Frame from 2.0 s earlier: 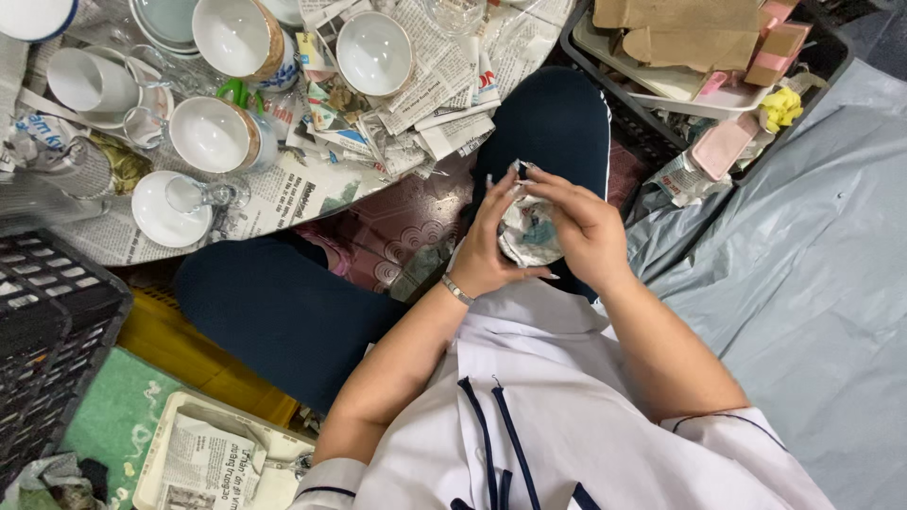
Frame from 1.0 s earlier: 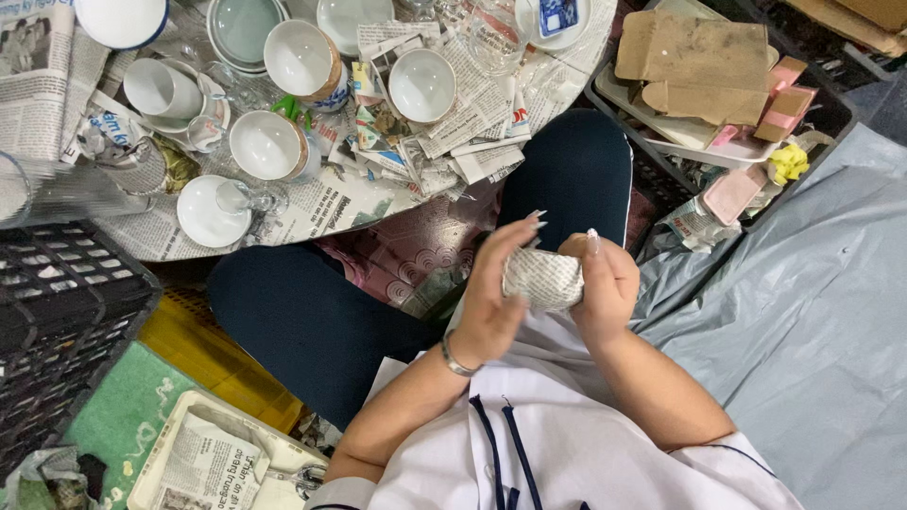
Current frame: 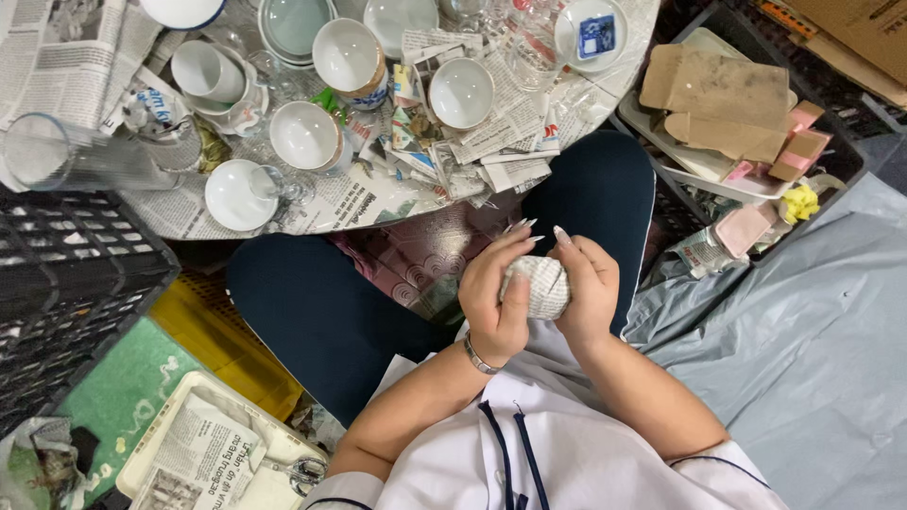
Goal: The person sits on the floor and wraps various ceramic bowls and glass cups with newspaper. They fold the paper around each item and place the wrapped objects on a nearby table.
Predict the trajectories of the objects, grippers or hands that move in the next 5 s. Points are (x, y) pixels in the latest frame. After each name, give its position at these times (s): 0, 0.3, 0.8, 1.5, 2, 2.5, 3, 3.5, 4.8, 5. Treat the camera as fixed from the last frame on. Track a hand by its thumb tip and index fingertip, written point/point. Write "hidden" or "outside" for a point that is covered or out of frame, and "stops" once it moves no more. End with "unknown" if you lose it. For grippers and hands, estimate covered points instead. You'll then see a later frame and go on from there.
small newspaper-wrapped cup: (537, 286) (524, 272) (486, 305) (472, 257) (503, 271) (523, 291) (506, 319) (481, 316) (80, 49) (103, 29)
left hand: (522, 271)/(527, 240) (497, 246)/(490, 196) (454, 268)/(461, 214) (447, 257)/(445, 221) (505, 288)/(458, 243) (525, 327)/(459, 277) (462, 312)/(475, 266) (441, 333)/(421, 258) (113, 217)/(122, 177) (127, 202)/(102, 175)
right hand: (566, 240)/(558, 263) (552, 236)/(541, 248) (505, 268)/(502, 291) (503, 256)/(489, 250) (551, 255)/(524, 249) (561, 260)/(537, 265) (502, 308)/(501, 308) (482, 309)/(475, 313) outside/(19, 20) (48, 28)/(68, 23)

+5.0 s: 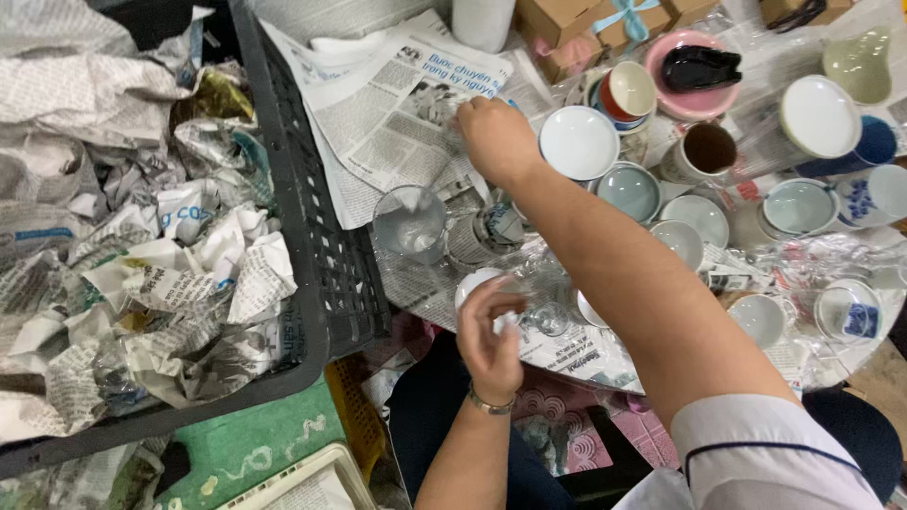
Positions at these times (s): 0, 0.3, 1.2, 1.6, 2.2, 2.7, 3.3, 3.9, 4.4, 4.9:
small newspaper-wrapped cup: (461, 125) (479, 145) (473, 156) (492, 169) stops
brown ceramic bowl with white inside: (755, 320) (755, 320) (755, 320) (755, 320) (783, 313) (786, 321) (835, 325) (793, 328) (776, 334) (776, 334)
newspaper sheet with blue panel: hidden hidden hidden hidden hidden (759, 331) (768, 327) (688, 368) (713, 413) (712, 432)
left hand: (510, 317)/(496, 282) (530, 299)/(517, 269) (510, 284)/(505, 260) (532, 326)/(538, 298) (796, 422)/(800, 415) (776, 404)/(774, 340) (744, 358)/(735, 363) (648, 375)/(641, 370) (645, 391)/(646, 395) (723, 437)/(691, 385)
right hand: (460, 126)/(471, 126) (461, 169)/(477, 162) (459, 158)/(479, 146) (674, 257)/(677, 235) (749, 369)/(775, 329) (812, 346)/(809, 338) (883, 359)/(862, 341) (794, 362)/(811, 340) (749, 445)/(771, 391) (719, 414)/(721, 399)

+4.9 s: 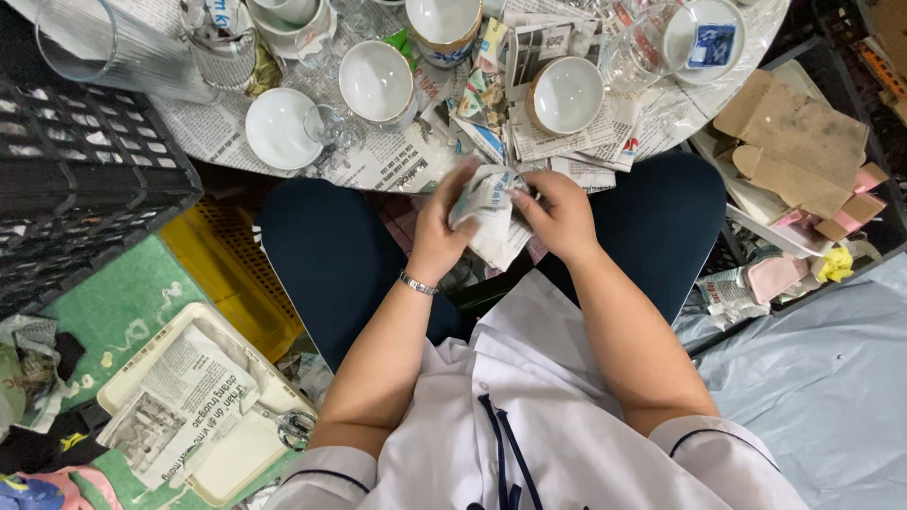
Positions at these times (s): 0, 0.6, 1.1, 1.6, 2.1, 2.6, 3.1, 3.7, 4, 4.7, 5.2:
newspaper sheet with blue panel: (490, 213) (498, 199) (486, 219) (478, 213) (481, 236) (535, 208) (528, 196) (623, 244) (709, 302) (699, 321) (674, 303)
left hand: (481, 211)/(465, 169) (457, 202)/(477, 201) (424, 194)/(447, 184) (406, 191)/(432, 175) (410, 191)/(439, 179) (489, 239)/(447, 157) (455, 216)/(462, 206) (533, 284)/(538, 209) (613, 313)/(679, 343) (648, 337)/(688, 328) (658, 359)/(693, 312)
right hand: (512, 198)/(519, 183) (537, 182)/(543, 152) (555, 190)/(557, 144) (537, 182)/(556, 136) (533, 218)/(525, 163) (585, 164)/(592, 140) (590, 157)/(613, 128) (694, 192)/(728, 165) (802, 223)/(844, 205) (811, 247)/(853, 228) (798, 177)/(831, 147)

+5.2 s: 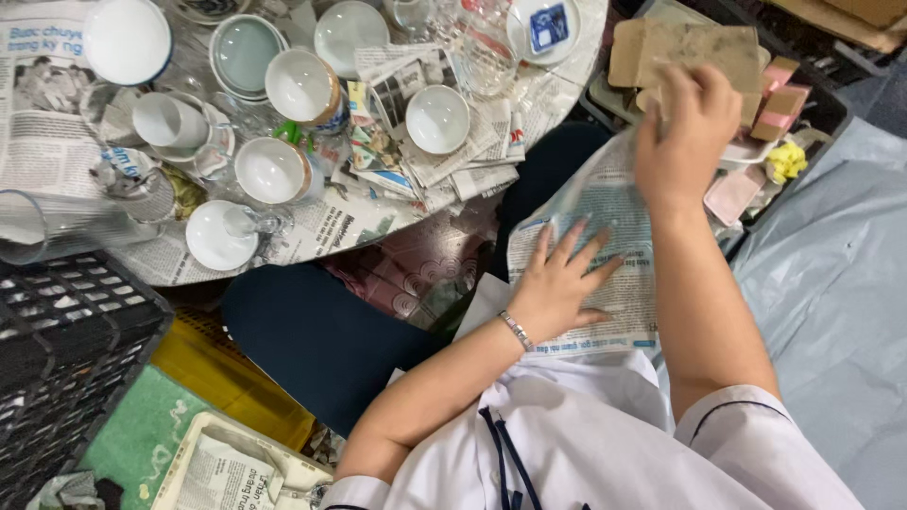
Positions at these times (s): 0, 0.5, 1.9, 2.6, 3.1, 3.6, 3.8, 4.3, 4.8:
newspaper sheet with blue panel: (595, 262) (587, 235) (575, 231) (582, 239) (581, 234) (569, 254) (564, 269) (577, 271) (594, 281)
clear glass cup: (486, 65) (497, 62) (581, 287) (593, 287) (599, 278) (606, 307) (592, 310) (584, 301) hidden
left hand: (612, 319)/(624, 263) (605, 321)/(613, 272) (558, 359)/(586, 323) (571, 338)/(597, 277) (557, 357)/(593, 278) (573, 365)/(597, 300) (579, 340)/(590, 295) (596, 360)/(603, 324) (588, 305)/(598, 278)
right hand: (655, 108)/(661, 73) (510, 92)/(515, 82) (602, 322)/(598, 312) (603, 321)/(621, 281) (611, 316)/(635, 284) (617, 332)/(619, 323) (617, 324)/(626, 335) (619, 286)/(619, 309) (621, 288)/(648, 262)

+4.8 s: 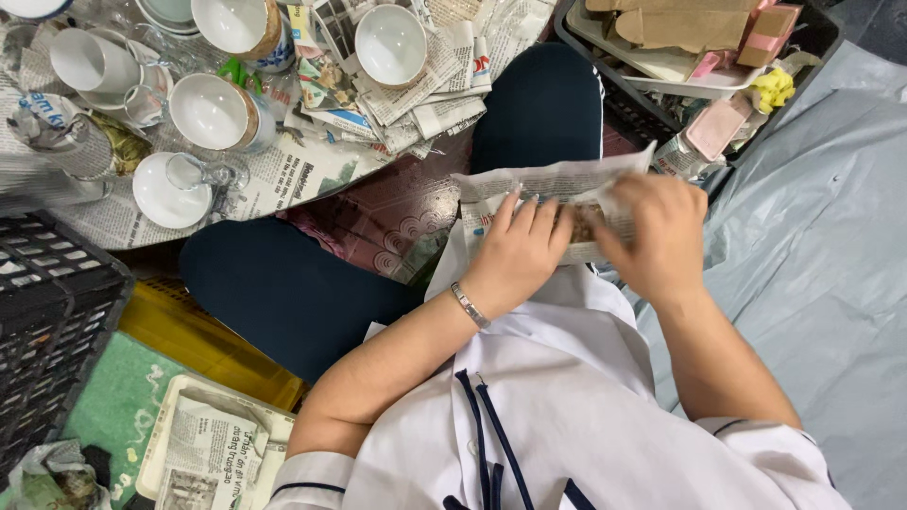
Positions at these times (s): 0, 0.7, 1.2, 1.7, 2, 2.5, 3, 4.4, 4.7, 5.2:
newspaper sheet with blue panel: (560, 210) (563, 219) (570, 201) (557, 190) (551, 189) (512, 226) (379, 244) (415, 278) (408, 246) (415, 246)
left hand: (555, 237)/(564, 207) (560, 270)/(549, 194) (548, 252)/(542, 173) (524, 202)/(538, 149) (520, 207)/(534, 152) (486, 214)/(488, 188) (436, 296)/(413, 229) (435, 316)/(440, 258) (445, 276)/(414, 217) (445, 275)/(412, 217)
right hand: (588, 214)/(612, 181) (580, 276)/(571, 210) (590, 252)/(585, 191) (570, 230)/(566, 145) (552, 223)/(554, 132) (510, 213)/(505, 171) (437, 287)/(418, 254) (438, 284)/(408, 268) (418, 277)/(408, 247) (411, 301)/(427, 265)

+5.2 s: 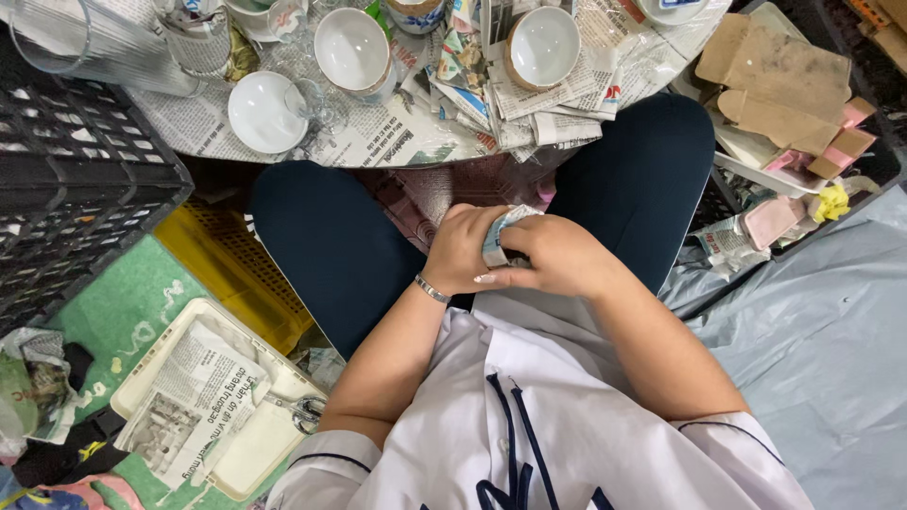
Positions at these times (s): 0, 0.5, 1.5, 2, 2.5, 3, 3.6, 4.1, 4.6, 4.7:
newspaper sheet with blue panel: (503, 237) (509, 236) (500, 226) (506, 220) (514, 234) (526, 225) (630, 181) (634, 243) (647, 244) (651, 244)
left hand: (515, 273)/(507, 208) (524, 263)/(511, 209) (516, 261)/(506, 205) (515, 244)/(495, 196) (517, 248)/(514, 198) (518, 237)/(517, 195) (623, 222)/(674, 236) (603, 299)/(638, 281) (651, 234)/(664, 197) (650, 234)/(664, 200)
right hand: (490, 287)/(511, 258) (491, 257)/(517, 223) (488, 262)/(512, 246) (485, 250)/(507, 244) (493, 282)/(525, 254) (507, 255)/(541, 250) (616, 257)/(696, 173) (612, 258)/(662, 208) (607, 252)/(661, 204) (603, 268)/(671, 205)

